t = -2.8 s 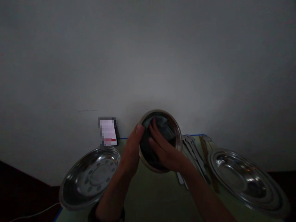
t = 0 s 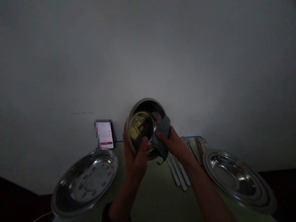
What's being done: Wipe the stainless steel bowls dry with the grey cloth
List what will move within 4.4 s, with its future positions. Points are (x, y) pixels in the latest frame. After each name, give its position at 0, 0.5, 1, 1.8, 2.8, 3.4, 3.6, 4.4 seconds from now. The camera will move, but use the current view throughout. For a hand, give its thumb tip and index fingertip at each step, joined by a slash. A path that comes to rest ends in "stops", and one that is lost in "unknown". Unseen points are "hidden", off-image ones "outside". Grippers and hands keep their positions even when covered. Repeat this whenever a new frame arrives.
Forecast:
small stainless steel bowl: (147, 129) (159, 144) (163, 130) (159, 162) (156, 164) (148, 130) (157, 157) (149, 137)
grey cloth: (161, 137) (170, 138) (172, 136) (172, 144) (169, 145) (163, 146) (172, 148) (166, 136)
left hand: (146, 137)/(130, 122) (153, 149)/(152, 125) (159, 144)/(143, 117) (152, 152)/(153, 126) (146, 157)/(151, 130) (144, 141)/(124, 113) (145, 158)/(147, 125) (130, 130)/(142, 130)
right hand: (156, 132)/(160, 127) (166, 131)/(171, 128) (171, 124)/(174, 126) (164, 138)/(166, 135) (161, 138)/(164, 135) (159, 136)/(161, 131) (164, 135)/(166, 136) (167, 131)/(174, 116)

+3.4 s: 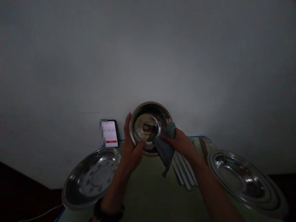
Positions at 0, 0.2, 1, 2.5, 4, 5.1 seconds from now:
small stainless steel bowl: (151, 128) (160, 155) (152, 135) (156, 137) (147, 143) (149, 156)
grey cloth: (166, 144) (175, 146) (168, 135) (144, 137) (166, 144) (154, 150)
left hand: (147, 139)/(128, 112) (148, 156)/(150, 124) (133, 128)/(145, 129) (139, 127)/(145, 123) (131, 124)/(132, 116) (147, 134)/(146, 147)
right hand: (161, 135)/(164, 129) (167, 134)/(169, 135) (170, 130)/(177, 115) (143, 141)/(135, 135) (159, 148)/(153, 149) (151, 138)/(151, 130)

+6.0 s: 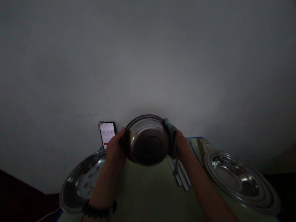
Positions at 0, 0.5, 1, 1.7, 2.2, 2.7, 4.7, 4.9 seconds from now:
small stainless steel bowl: (147, 140) (146, 162) (149, 150) (148, 148) (148, 150) hidden (144, 136) (149, 145)
grey cloth: (172, 137) (162, 146) (173, 137) (171, 137) (170, 138) (157, 135) hidden (176, 139)
left hand: (127, 129)/(129, 133) (140, 135)/(140, 146) (129, 132)/(130, 138) (133, 129)/(135, 136) (132, 130)/(133, 138) unknown
right hand: (167, 124)/(161, 126) (157, 133)/(155, 140) (165, 126)/(159, 129) (166, 127)/(160, 128) (165, 126)/(159, 128) (160, 132)/(167, 116) unknown

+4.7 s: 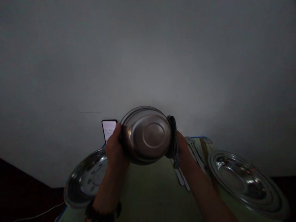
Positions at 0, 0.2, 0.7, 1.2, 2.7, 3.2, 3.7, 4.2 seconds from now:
small stainless steel bowl: (146, 135) (151, 144) (148, 162) (150, 157) (150, 146) (148, 136) (146, 130) (142, 137)
grey cloth: hidden (179, 138) (168, 150) (173, 146) (178, 142) (174, 142) (163, 143) (148, 145)
left hand: (120, 123)/(124, 127) (133, 130)/(132, 136) (144, 137)/(141, 149) (140, 134)/(138, 144) (129, 128)/(131, 132) (122, 124)/(127, 133) (120, 126)/(124, 127) (126, 124)/(130, 127)

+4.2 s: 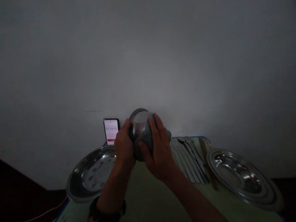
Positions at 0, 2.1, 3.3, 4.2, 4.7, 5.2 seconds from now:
small stainless steel bowl: (144, 133) (140, 126) (156, 135) (146, 124) (148, 121) (145, 118)
grey cloth: (150, 138) (151, 130) (181, 126) (153, 129) (172, 124) (189, 121)
left hand: (130, 119)/(133, 123) (117, 124)/(129, 117) (150, 123)/(147, 141) (133, 124)/(143, 118) (129, 119)/(138, 110) (122, 116)/(129, 112)
right hand: (144, 141)/(149, 118) (150, 138)/(150, 118) (182, 116)/(172, 108) (148, 136)/(155, 115) (173, 125)/(174, 110) (199, 114)/(183, 109)

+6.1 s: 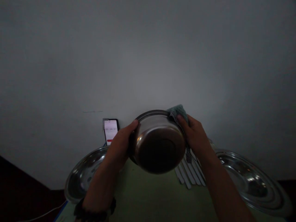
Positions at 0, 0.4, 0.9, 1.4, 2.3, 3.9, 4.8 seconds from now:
small stainless steel bowl: (158, 141) (156, 136) (149, 132) (155, 143) (157, 140) (147, 143) (141, 125)
grey cloth: (180, 120) (179, 114) (184, 113) (163, 124) (172, 121) hidden (149, 136)
left hand: (137, 120)/(140, 129) (135, 118)/(140, 126) (137, 118)/(140, 127) (151, 123)/(155, 134) (148, 122)/(149, 138) (139, 134)/(134, 148) (125, 122)/(127, 118)
right hand: (178, 114)/(174, 121) (179, 113)/(176, 122) (185, 112)/(177, 118) (168, 122)/(161, 117) (178, 116)/(170, 124) unknown

